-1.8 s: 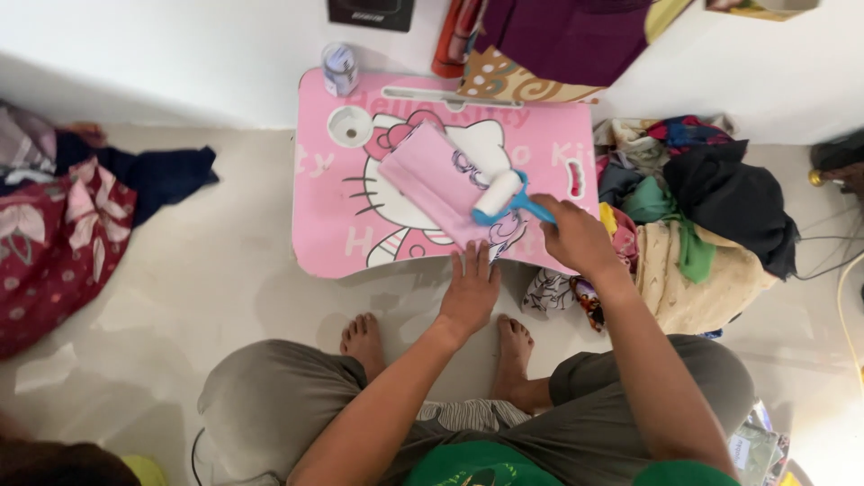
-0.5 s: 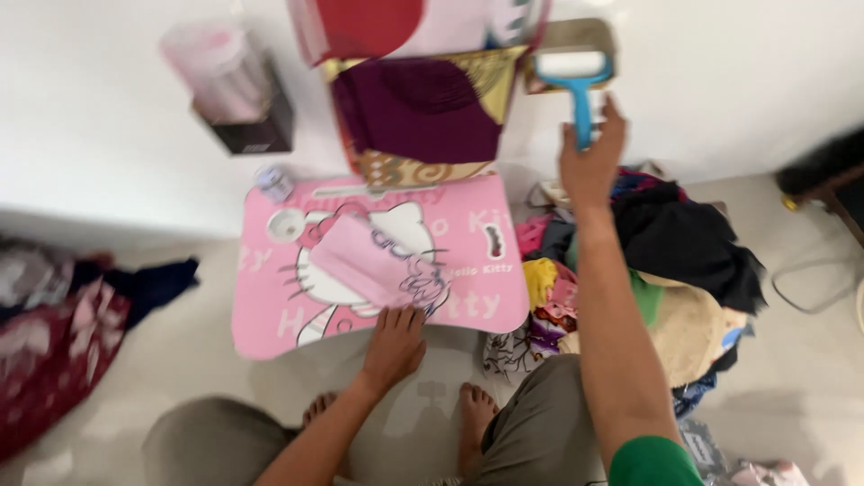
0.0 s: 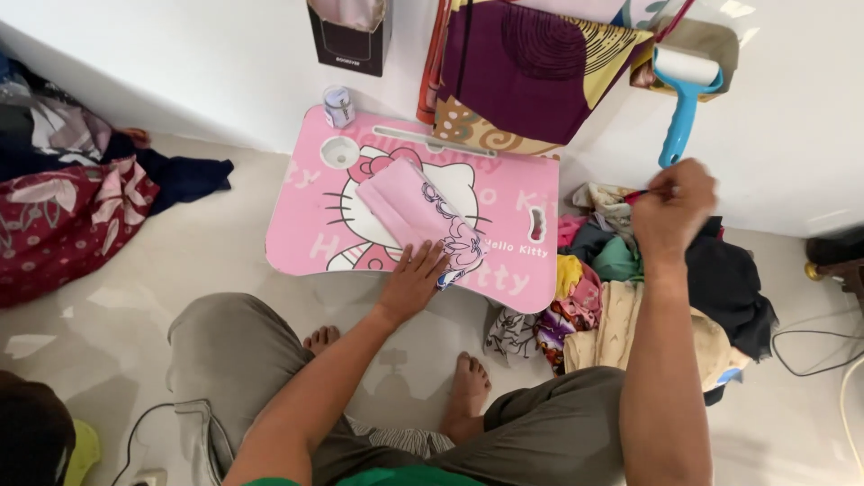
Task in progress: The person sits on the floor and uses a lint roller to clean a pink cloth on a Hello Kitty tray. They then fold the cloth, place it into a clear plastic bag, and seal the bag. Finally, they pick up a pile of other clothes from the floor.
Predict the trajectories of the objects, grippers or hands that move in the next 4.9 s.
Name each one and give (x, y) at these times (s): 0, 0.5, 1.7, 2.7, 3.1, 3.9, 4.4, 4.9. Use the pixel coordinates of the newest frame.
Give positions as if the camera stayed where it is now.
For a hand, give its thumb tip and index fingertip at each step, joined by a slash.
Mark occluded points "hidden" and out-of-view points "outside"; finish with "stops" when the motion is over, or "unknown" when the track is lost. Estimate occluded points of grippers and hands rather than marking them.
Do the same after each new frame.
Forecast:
pink cloth: (420, 217) (426, 241) (430, 226) (431, 222) (432, 220) (433, 229) (433, 230) (439, 226)
left hand: (438, 284)/(447, 252) (416, 308)/(434, 286) (408, 213)/(404, 202) (408, 226)/(406, 202) (409, 228)/(399, 202) (418, 248)/(419, 223) (415, 251)/(411, 223) (446, 279)/(447, 239)
right hand: (662, 199)/(655, 192) (494, 278)/(452, 244) (453, 247)/(464, 251) (456, 238)/(472, 217) (420, 240)/(426, 211) (426, 254)/(456, 216) (628, 159)/(634, 158) (651, 132)/(690, 110)

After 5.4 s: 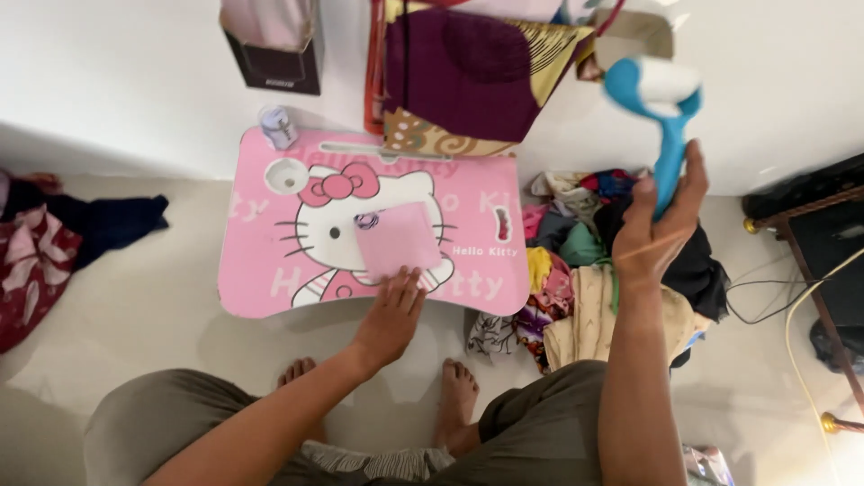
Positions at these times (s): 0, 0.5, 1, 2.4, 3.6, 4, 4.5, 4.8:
blue lint roller: (670, 124) (422, 244) (397, 236) (388, 234) (432, 217) (386, 252) (416, 264) (433, 262)
left hand: (410, 323)/(421, 289) (406, 334)/(416, 288) (410, 348)/(415, 290) (396, 328)/(405, 295) (403, 341)/(410, 294) (409, 345)/(430, 312) (405, 347)/(423, 315) (408, 336)/(419, 307)
right hand: (657, 174)/(704, 140) (439, 271)/(436, 244) (412, 266)/(411, 236) (420, 246)/(405, 224) (444, 246)/(448, 220) (413, 280)/(405, 252) (440, 295)/(436, 266) (453, 294)/(456, 266)

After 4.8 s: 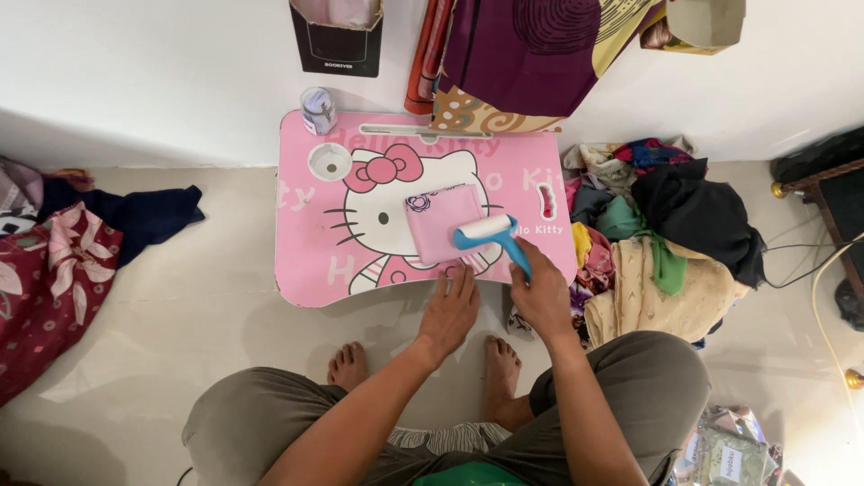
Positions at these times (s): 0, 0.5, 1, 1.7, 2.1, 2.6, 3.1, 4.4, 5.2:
blue lint roller: (497, 236) (488, 191) (796, 55) (730, 52) stops
white printed label: hidden hidden hidden hidden hidden hidden hidden (495, 205) (471, 210)
left hand: (460, 310)/(470, 282) (464, 312)/(470, 276) (466, 327)/(470, 272) (471, 327)/(472, 265) (470, 295)/(483, 271) (394, 179)/(396, 166) (334, 105)/(327, 104) (468, 196)/(462, 192) (459, 261)/(446, 244)
right hand: (515, 268)/(515, 240) (507, 218)/(504, 192) (764, 113)/(810, 76) (722, 108)/(796, 78) (692, 179)/(691, 170) (560, 182)/(565, 220) (559, 171)/(567, 215) (493, 200)/(493, 175) (486, 208)/(484, 197)

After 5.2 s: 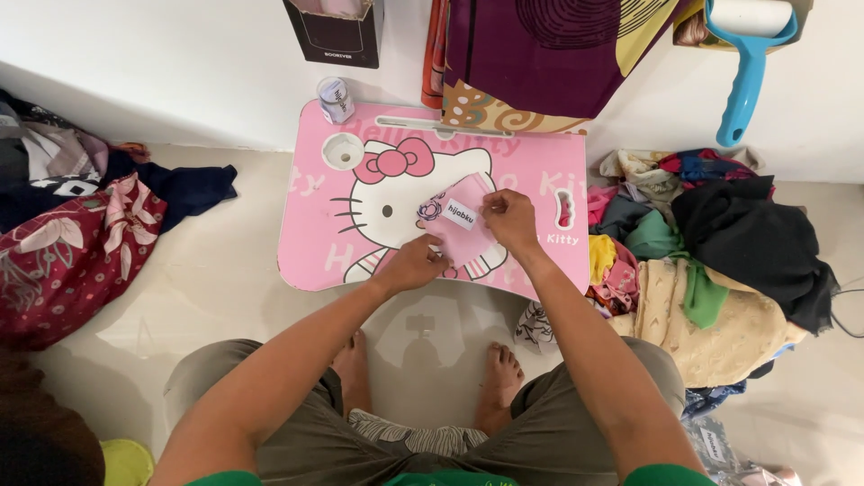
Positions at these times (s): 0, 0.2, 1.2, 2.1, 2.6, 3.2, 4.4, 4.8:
clear plastic bag: hidden hidden outside (503, 135) (456, 169) (397, 169) (396, 151) (393, 175)
left hand: (446, 265)/(439, 247) (444, 266)/(442, 259) outside (509, 235)/(504, 207) (418, 179)/(413, 147) (346, 109)/(343, 107) (348, 109)/(347, 116) (367, 127)/(360, 133)
right hand: (486, 212)/(484, 201) (504, 178)/(490, 193) (506, 186)/(508, 172) (488, 167)/(488, 151) (469, 194)/(470, 184) (448, 228)/(445, 214) (474, 177)/(480, 159) (464, 190)/(473, 163)

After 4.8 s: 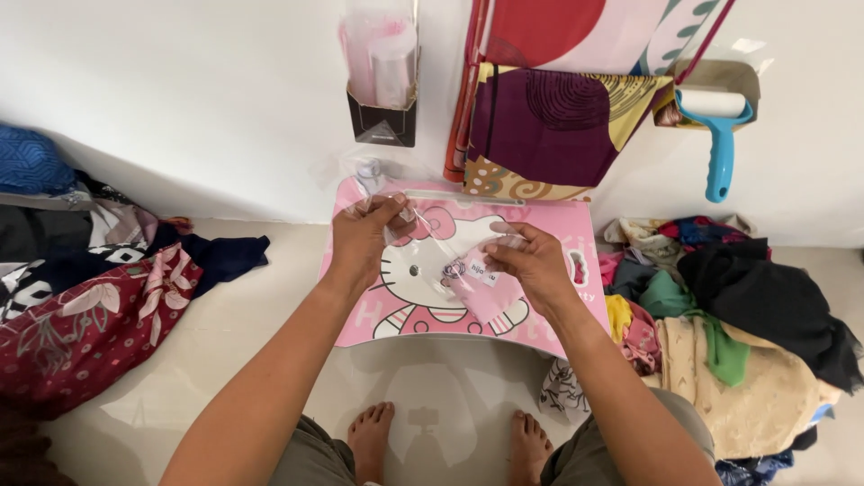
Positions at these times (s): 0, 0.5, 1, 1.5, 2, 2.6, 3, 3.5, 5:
pink cloth: (483, 285) (483, 285) (483, 285) (489, 277) (487, 279) (490, 281) (520, 273) (521, 253) (475, 231)
white printed label: (483, 273) (483, 273) (483, 273) (483, 273) (491, 274) (495, 273) (522, 265) (525, 244) (473, 224)
clear plastic bag: (425, 236) (428, 225) (440, 230) (430, 235) (421, 243) (412, 233) (387, 279) (426, 289) (408, 288)
left hand: (405, 197)/(399, 202) (414, 201)/(405, 204) (410, 213)/(404, 214) (406, 214)/(394, 214) (412, 226)/(410, 222) (409, 220)/(408, 219) (388, 270)/(386, 268) (408, 261)/(371, 244) (462, 217)/(444, 201)
right hand: (487, 248)/(494, 226) (494, 238)/(501, 219) (516, 227)/(517, 219) (516, 270)/(540, 248) (495, 281)/(523, 254) (501, 284)/(516, 269) (523, 273)/(540, 259) (523, 255)/(541, 241) (481, 228)/(499, 216)

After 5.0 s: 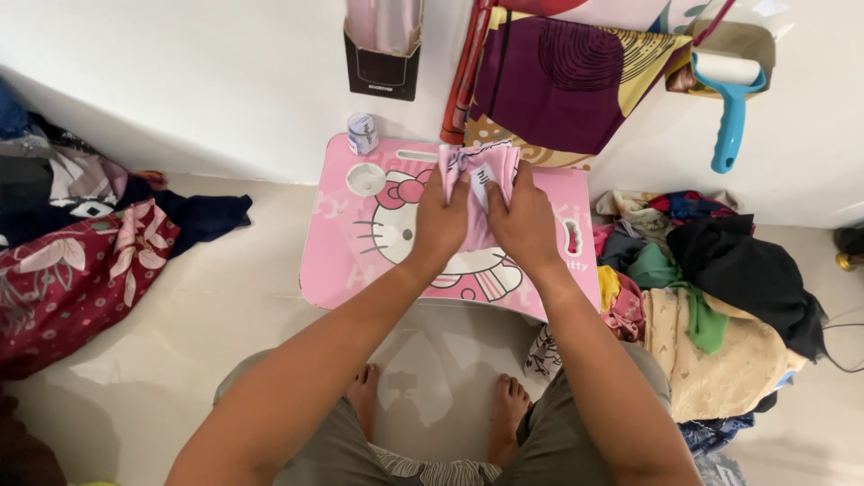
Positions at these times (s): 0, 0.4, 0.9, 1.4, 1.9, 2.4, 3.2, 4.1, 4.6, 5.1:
pink cloth: (479, 192) (473, 179) (484, 188) (498, 236) (480, 248) (502, 224) (527, 201) (527, 182) (549, 169) (562, 168)
clear plastic bag: (402, 246) (402, 246) (402, 246) (402, 246) (402, 246) (418, 256) (422, 172) (461, 206) (471, 212) (474, 206)
left hand: (471, 173)/(450, 157) (480, 170)/(454, 149) (454, 159)/(465, 139) (505, 210)/(487, 198) (477, 200)/(469, 202) (412, 238)/(387, 236) (412, 180)/(409, 181) (441, 193)/(435, 163) (445, 201)/(451, 198) (467, 197)/(471, 198)
right hand: (489, 187)/(507, 175) (477, 169)/(488, 172) (462, 198)/(486, 186) (505, 222)/(497, 211) (482, 268)/(469, 201) (518, 247)/(496, 193) (538, 219)/(523, 178) (542, 195)/(533, 150) (563, 191)/(560, 143) (573, 196)/(573, 145)

